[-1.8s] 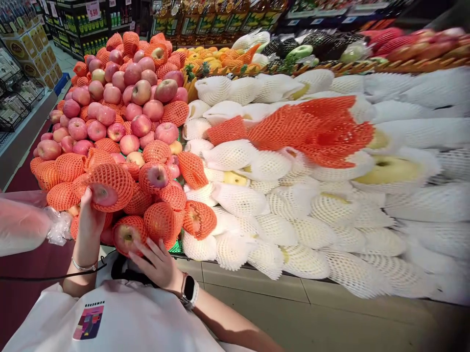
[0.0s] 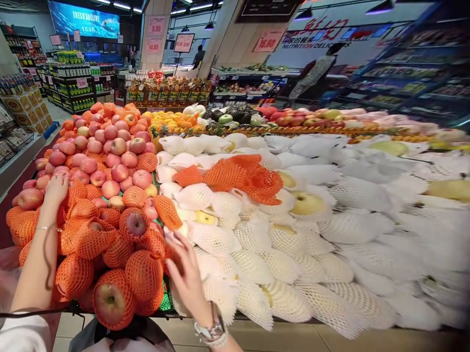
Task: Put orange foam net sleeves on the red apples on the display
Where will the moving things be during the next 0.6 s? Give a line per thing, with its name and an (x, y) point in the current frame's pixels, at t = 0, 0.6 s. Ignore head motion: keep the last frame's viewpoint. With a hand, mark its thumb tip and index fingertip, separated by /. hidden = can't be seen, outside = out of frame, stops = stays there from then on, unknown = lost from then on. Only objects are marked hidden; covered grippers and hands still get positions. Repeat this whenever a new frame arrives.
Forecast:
left hand: (66, 177)/(68, 175) (108, 246)/(116, 236)
right hand: (170, 258)/(165, 240) (166, 205)/(161, 193)

